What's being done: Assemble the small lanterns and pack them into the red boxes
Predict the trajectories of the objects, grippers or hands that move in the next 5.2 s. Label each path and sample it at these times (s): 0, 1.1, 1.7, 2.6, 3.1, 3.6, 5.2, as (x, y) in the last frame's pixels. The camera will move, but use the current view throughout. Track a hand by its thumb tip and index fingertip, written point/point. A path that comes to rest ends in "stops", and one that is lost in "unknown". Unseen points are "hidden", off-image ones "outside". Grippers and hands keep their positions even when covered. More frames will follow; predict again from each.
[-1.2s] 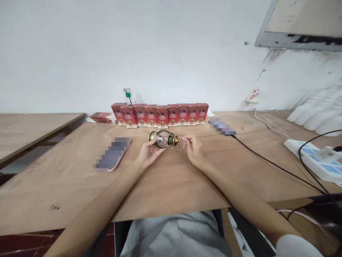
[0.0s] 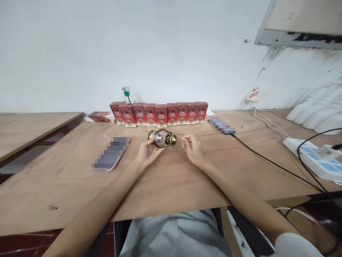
small brass and black lantern: (162, 138) (163, 140) (165, 144) (164, 142) (162, 138) (171, 143) (185, 134)
left hand: (156, 136)/(162, 132) (157, 137)/(163, 134) (160, 139)/(166, 136) (158, 138)/(164, 135) (158, 136)/(161, 134) (172, 147)/(165, 143) (106, 128)/(109, 121)
right hand: (184, 139)/(182, 141) (183, 139)/(183, 140) (179, 142)/(181, 140) (178, 143)/(177, 141) (181, 141)/(182, 141) (179, 139)/(183, 144) unknown

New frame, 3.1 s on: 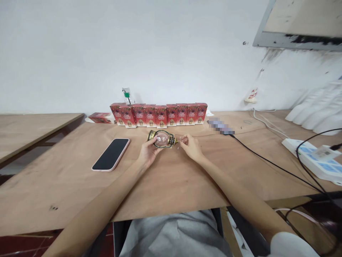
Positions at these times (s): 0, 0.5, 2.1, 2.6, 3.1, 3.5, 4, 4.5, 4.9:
small brass and black lantern: (162, 139) (171, 143) (185, 135) stops
red cardboard lantern box: (99, 118) (99, 118) hidden (100, 120) (95, 124) (92, 120) (156, 138) (153, 148) (157, 146)
left hand: (158, 137)/(161, 134) (172, 147)/(165, 143) (106, 129)/(109, 122) (106, 130)/(109, 122) (100, 129)/(102, 120) (98, 124)/(96, 117) (158, 147)/(159, 138) (163, 158)/(167, 145) (167, 162)/(170, 153)

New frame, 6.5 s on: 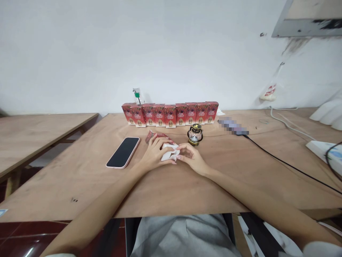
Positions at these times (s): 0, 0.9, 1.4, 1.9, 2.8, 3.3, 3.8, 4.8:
small brass and black lantern: (195, 135) (195, 135) (195, 135) (195, 135) (195, 135) (196, 132) (178, 123) (177, 145)
red cardboard lantern box: (163, 145) (162, 147) (163, 147) (167, 149) (167, 146) (174, 150) stops
left hand: (176, 163)/(174, 149) (178, 168)/(177, 154) (178, 167)/(177, 154) (179, 168)/(179, 155) (170, 147)/(156, 130) (179, 161)/(163, 138) (179, 163)/(163, 139) (178, 163)/(167, 135)
right hand: (177, 157)/(177, 151) (176, 158)/(180, 156) (176, 158)/(181, 156) (177, 159)/(178, 144) (186, 150)/(182, 138) (195, 135)/(204, 116) (183, 117)/(188, 97) (184, 128)/(181, 123)

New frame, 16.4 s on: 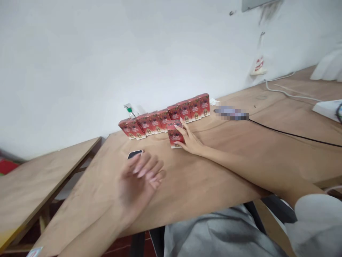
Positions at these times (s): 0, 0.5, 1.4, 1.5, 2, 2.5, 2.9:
red cardboard lantern box: (176, 136) (178, 136) (178, 133) (180, 131) (181, 121) (182, 125) (182, 125)
left hand: (137, 158)/(137, 175) (178, 150)/(171, 168) (199, 148)/(189, 148) (192, 142)/(184, 144) (150, 125)/(152, 126) (134, 127)/(121, 112) (136, 130)/(131, 117)
right hand: (177, 142)/(176, 125) (178, 142)/(178, 126) (180, 136)/(177, 122) (182, 132)/(178, 119) (185, 123)/(180, 112) (158, 125)/(152, 108) (142, 128)/(144, 113)

